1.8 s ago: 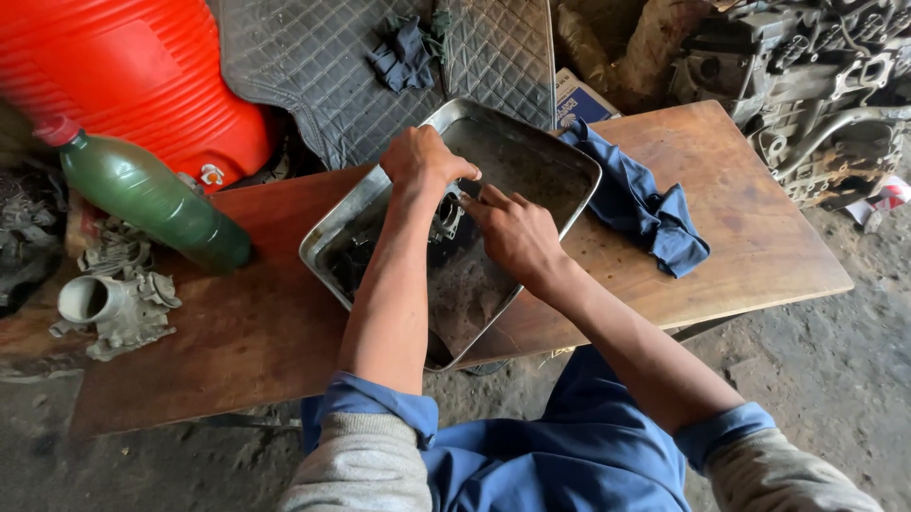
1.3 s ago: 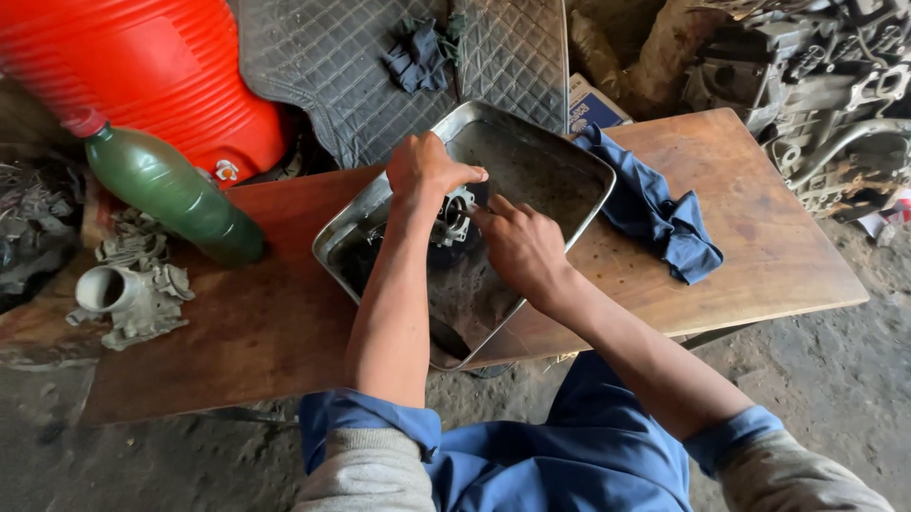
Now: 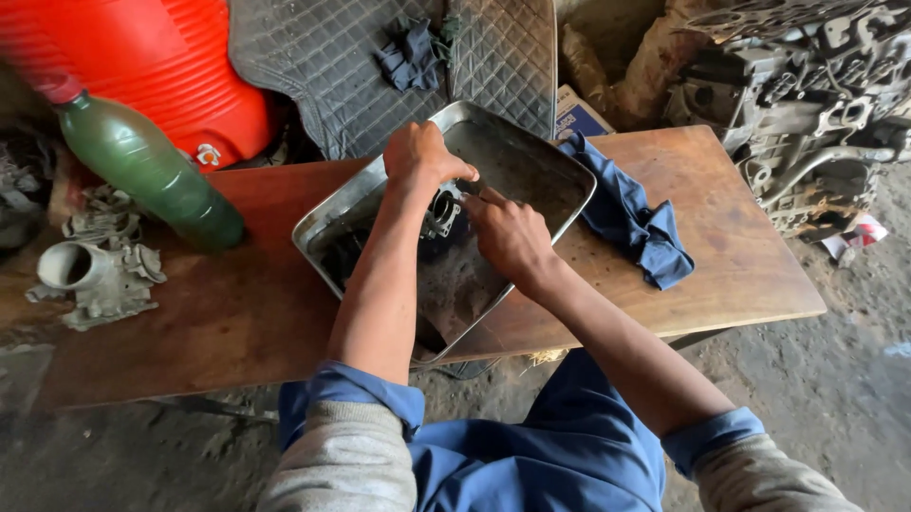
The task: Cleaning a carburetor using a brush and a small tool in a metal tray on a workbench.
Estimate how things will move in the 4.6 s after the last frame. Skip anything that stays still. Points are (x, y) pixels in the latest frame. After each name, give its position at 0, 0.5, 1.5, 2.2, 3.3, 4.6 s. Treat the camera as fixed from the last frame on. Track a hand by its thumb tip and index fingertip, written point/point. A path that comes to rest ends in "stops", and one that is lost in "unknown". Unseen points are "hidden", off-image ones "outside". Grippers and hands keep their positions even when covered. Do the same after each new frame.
right hand: (475, 220)/(472, 215) (473, 230)/(467, 229) (461, 234)/(451, 223) (466, 240)/(450, 215) (478, 227)/(459, 205) (458, 236)/(451, 229)

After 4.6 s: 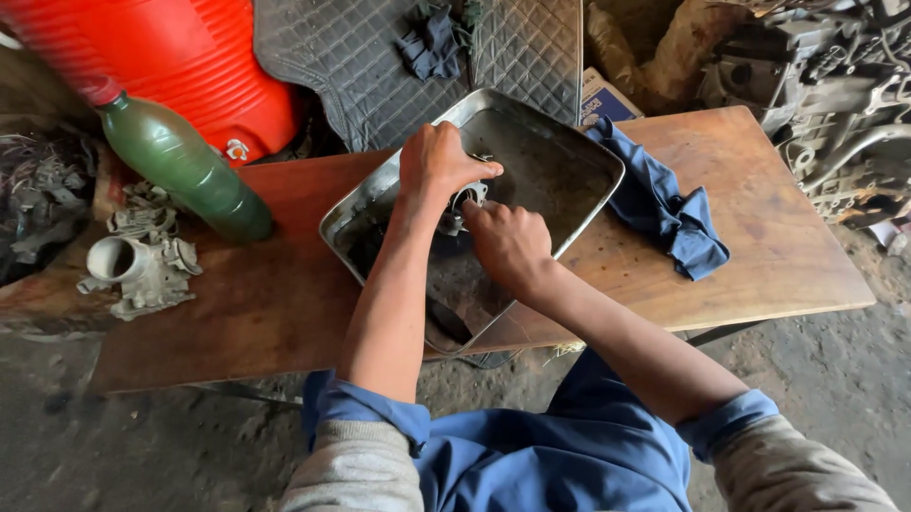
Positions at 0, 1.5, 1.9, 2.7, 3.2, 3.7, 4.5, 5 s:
left hand: (497, 167)/(454, 151) (514, 174)/(467, 154) (515, 175)/(468, 155) (515, 174)/(467, 153) (507, 179)/(468, 166) (516, 179)/(469, 150) (518, 174)/(472, 146) (520, 175)/(475, 145)
right hand: (482, 227)/(475, 220) (514, 236)/(509, 230) (504, 218)/(510, 216) (499, 205)/(503, 206) (552, 232)/(549, 231) (515, 232)/(515, 231) (510, 219)/(501, 214) (508, 223)/(502, 220)

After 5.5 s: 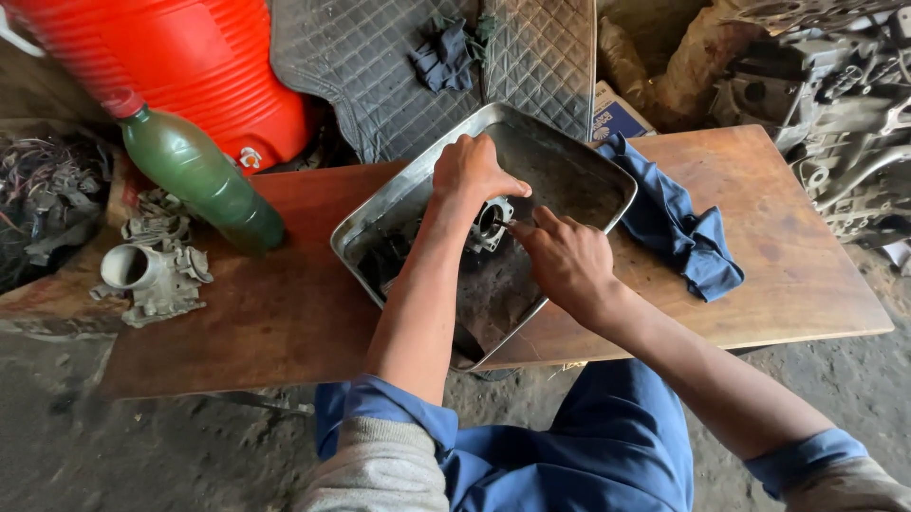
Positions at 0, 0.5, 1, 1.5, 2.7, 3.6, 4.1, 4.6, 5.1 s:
small thin cleaning brush: (510, 225) (510, 226) (507, 230) (498, 239) (553, 223) (529, 232) (503, 220) (505, 239) (515, 236)
right hand: (535, 241)/(525, 239) (537, 250)/(529, 241) (518, 242)/(518, 239) (508, 248)/(497, 242) (573, 235)/(568, 232) (556, 244)/(564, 255) (524, 242)/(520, 238) (524, 254)/(517, 247) (525, 244)/(514, 239)

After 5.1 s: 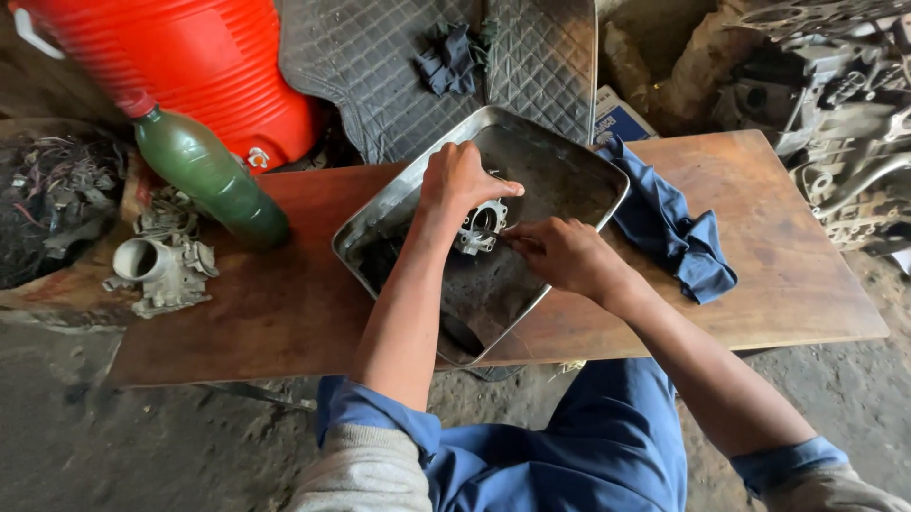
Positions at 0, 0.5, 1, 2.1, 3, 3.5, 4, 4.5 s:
small thin cleaning brush: (508, 238) (503, 239) (545, 229) (540, 222) (525, 192) (521, 189) (520, 198) (525, 188)
left hand: (522, 188)/(472, 165) (521, 189)/(470, 166) (522, 191)/(471, 171) (503, 184)/(470, 162) (509, 175)/(491, 174) (504, 171)/(493, 173) (503, 172)/(496, 174) (492, 166)/(479, 187)
right hand: (517, 245)/(507, 241) (515, 248)/(505, 243) (571, 243)/(560, 234) (556, 231)/(546, 220) (541, 200)/(534, 194) (539, 184)/(539, 190) (532, 199)/(524, 191) (555, 183)/(543, 186)

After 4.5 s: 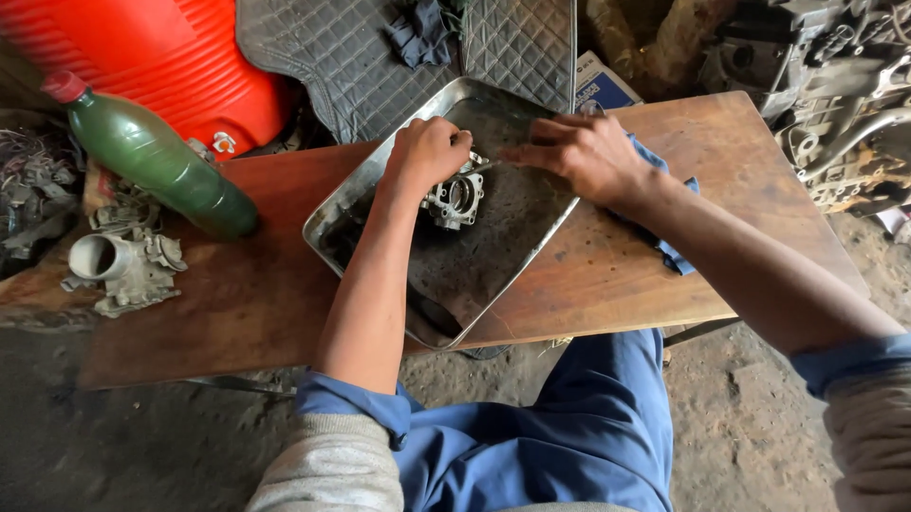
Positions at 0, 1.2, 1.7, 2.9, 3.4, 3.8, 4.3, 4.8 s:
small thin cleaning brush: (498, 162) (501, 187) (502, 191) (504, 192) (519, 195) (514, 191) (500, 187) (497, 183)
right hand: (529, 155)/(517, 159) (516, 190)/(510, 195) (515, 199)/(506, 184) (515, 198)/(505, 185) (530, 211)/(517, 200) (529, 201)/(516, 189) (517, 197)/(506, 184) (517, 190)/(504, 177)

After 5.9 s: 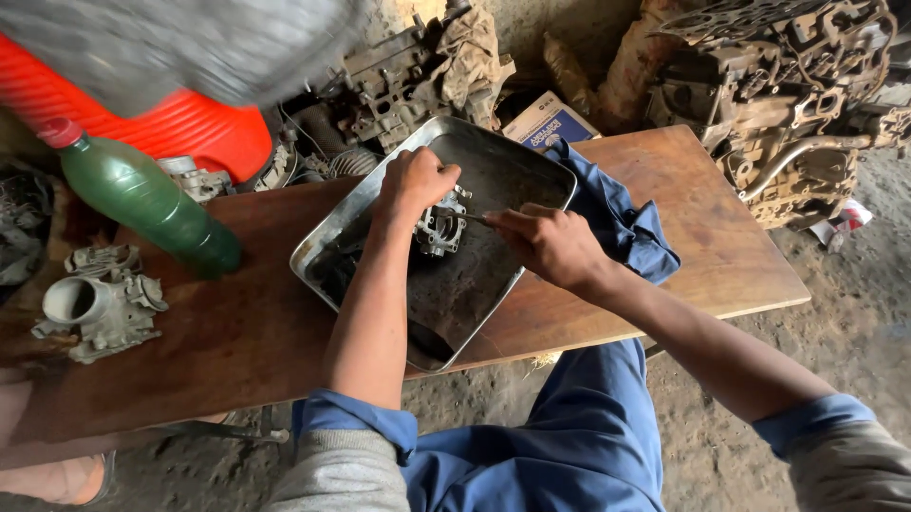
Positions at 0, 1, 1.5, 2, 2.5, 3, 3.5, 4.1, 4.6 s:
small thin cleaning brush: (480, 219) (478, 196) (483, 211) (495, 221) (482, 205) (511, 212) (482, 197) (488, 213) (483, 201)
left hand: (452, 171)/(440, 192) (455, 172)/(438, 188) (452, 169)/(437, 179) (450, 168)/(434, 182) (458, 186)/(455, 181) (439, 176)/(448, 174) stops
right hand: (502, 230)/(488, 223) (501, 185)/(487, 192) (497, 220)/(491, 211) (507, 237)/(495, 223) (494, 209)/(494, 207) (532, 219)/(522, 207) (521, 184)/(499, 197) (503, 220)/(496, 215) (521, 200)/(500, 198)

